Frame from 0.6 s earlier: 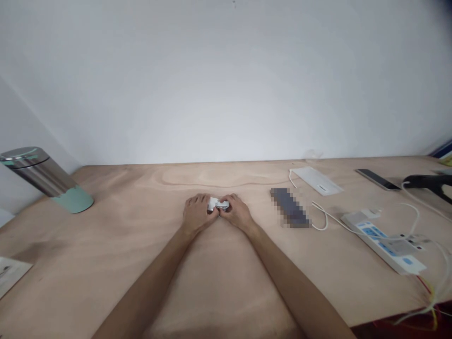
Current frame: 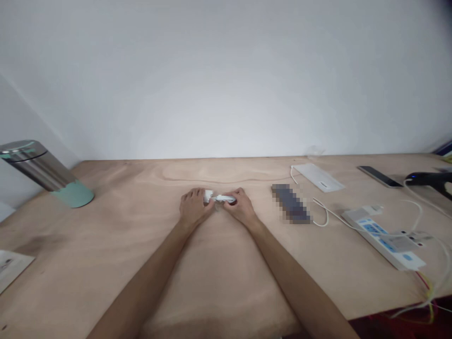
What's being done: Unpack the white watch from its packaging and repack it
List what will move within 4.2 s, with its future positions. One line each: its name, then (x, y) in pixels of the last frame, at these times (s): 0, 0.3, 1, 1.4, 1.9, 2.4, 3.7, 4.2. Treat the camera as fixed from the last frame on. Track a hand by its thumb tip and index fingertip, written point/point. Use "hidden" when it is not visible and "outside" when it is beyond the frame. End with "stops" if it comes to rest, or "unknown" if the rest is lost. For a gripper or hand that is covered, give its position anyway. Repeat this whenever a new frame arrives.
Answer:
white wristwatch: (220, 198) (225, 194) (235, 189) (232, 187) (226, 192) (223, 194) (222, 197) (226, 195)
small white packaging box: (206, 197) (203, 195) (201, 195) (191, 193) stops
left hand: (211, 199)/(206, 192) (207, 198)/(202, 192) (206, 198)/(201, 192) (207, 199)/(206, 188) (214, 199)/(217, 187) (214, 198)/(216, 196) (213, 203)/(214, 191) (219, 205)/(218, 196)
right hand: (226, 201)/(223, 195) (231, 197)/(228, 192) (240, 191)/(238, 187) (237, 189)/(236, 188) (232, 191)/(230, 191) (232, 193)/(230, 192) (226, 198)/(223, 197) (231, 193)/(229, 186)

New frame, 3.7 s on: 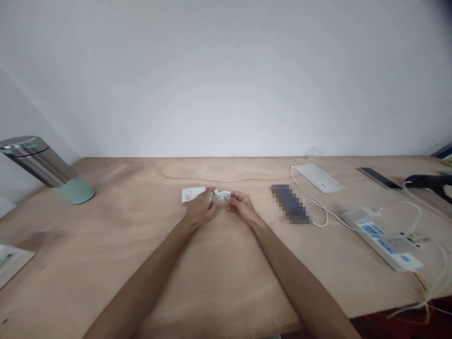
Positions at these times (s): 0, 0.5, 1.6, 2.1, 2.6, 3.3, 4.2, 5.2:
left hand: (214, 202)/(215, 190) (220, 204)/(218, 195) (225, 201)/(222, 193) (223, 200)/(222, 196) (222, 199)/(221, 196) (222, 199)/(220, 197) (223, 199)/(219, 197) (219, 197)/(217, 193)
right hand: (226, 197)/(223, 196) (232, 192)/(230, 185) (229, 191)/(228, 189) (228, 195)/(225, 189) stops

